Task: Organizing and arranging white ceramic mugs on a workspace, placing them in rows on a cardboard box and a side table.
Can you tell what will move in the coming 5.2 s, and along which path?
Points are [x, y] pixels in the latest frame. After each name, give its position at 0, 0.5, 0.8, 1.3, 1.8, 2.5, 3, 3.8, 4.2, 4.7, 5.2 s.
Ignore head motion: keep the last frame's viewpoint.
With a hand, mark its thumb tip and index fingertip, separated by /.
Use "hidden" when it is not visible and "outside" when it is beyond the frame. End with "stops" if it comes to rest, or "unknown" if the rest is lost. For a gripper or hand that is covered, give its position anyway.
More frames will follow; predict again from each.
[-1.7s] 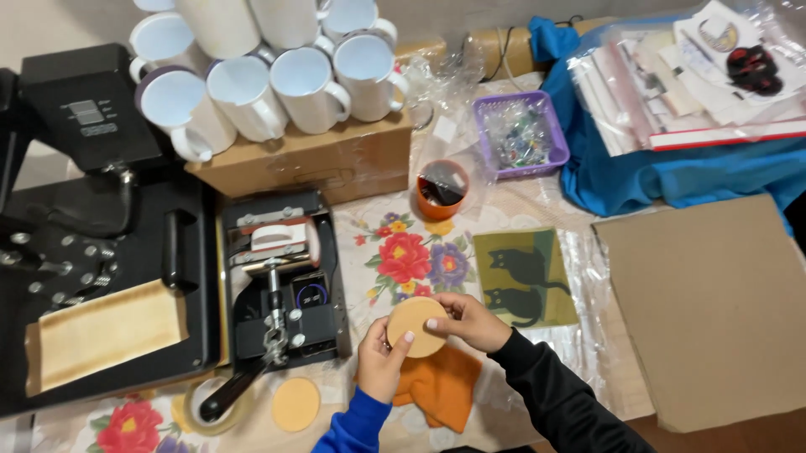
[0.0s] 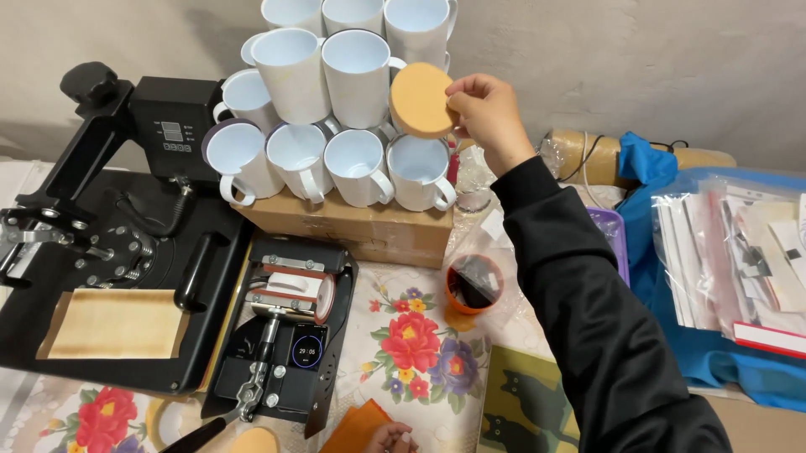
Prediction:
round tan lid: [423, 99] [357, 22] [363, 33] [346, 42] stops
small clear plastic bag with white label: [486, 255] [486, 255] [486, 255] [486, 255] [504, 251] [515, 387] [516, 366] [613, 310] [630, 318] [554, 244] [519, 216]
orange cup holding a black device: [472, 288] [472, 288] [472, 288] [472, 288] [472, 288] [472, 288] [472, 288] [471, 287] [476, 246] [470, 240] [471, 238]
right hand: [457, 102]/[449, 96] [391, 14]/[391, 9] [390, 3]/[390, 8] [533, 304]/[528, 319] [511, 296]/[510, 300] [546, 388]/[534, 372] [533, 391]/[525, 377] [616, 338]/[630, 328] [629, 355]/[640, 344] [561, 256]/[576, 231] [516, 229]/[531, 204]

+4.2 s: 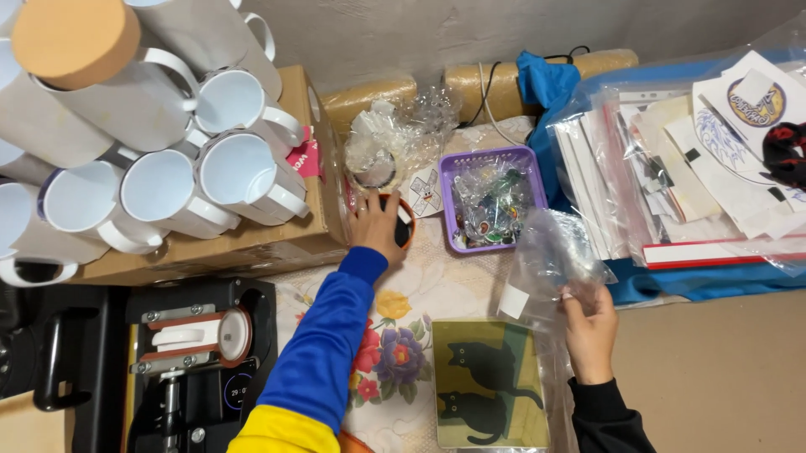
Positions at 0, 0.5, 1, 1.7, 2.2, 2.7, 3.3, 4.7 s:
small clear plastic bag with white label: [552, 263] [462, 204] [426, 179] stops
orange cup holding a black device: [392, 223] [385, 217] [386, 215] [376, 218] stops
green pad with two black cats: [490, 384] [490, 384] [490, 384] [484, 380] [478, 369] [496, 193] [493, 192] hidden
stack of long clear plastic sleeves: [555, 396] [555, 396] [555, 396] [555, 396] [555, 396] [555, 396] [515, 431] [488, 197]
left hand: [401, 255]/[394, 195] [401, 246]/[387, 189] [404, 246]/[389, 188] [441, 389]/[426, 374] [430, 364]/[414, 341] [462, 194]/[444, 178] [471, 400]/[462, 391] [464, 196]/[463, 175]
right hand: [564, 294]/[572, 280] [478, 210]/[488, 179] [431, 192]/[440, 160] [491, 409]/[515, 365] [537, 384]/[561, 358] [547, 409]/[570, 385] [542, 417]/[583, 394] [514, 172]/[546, 151]

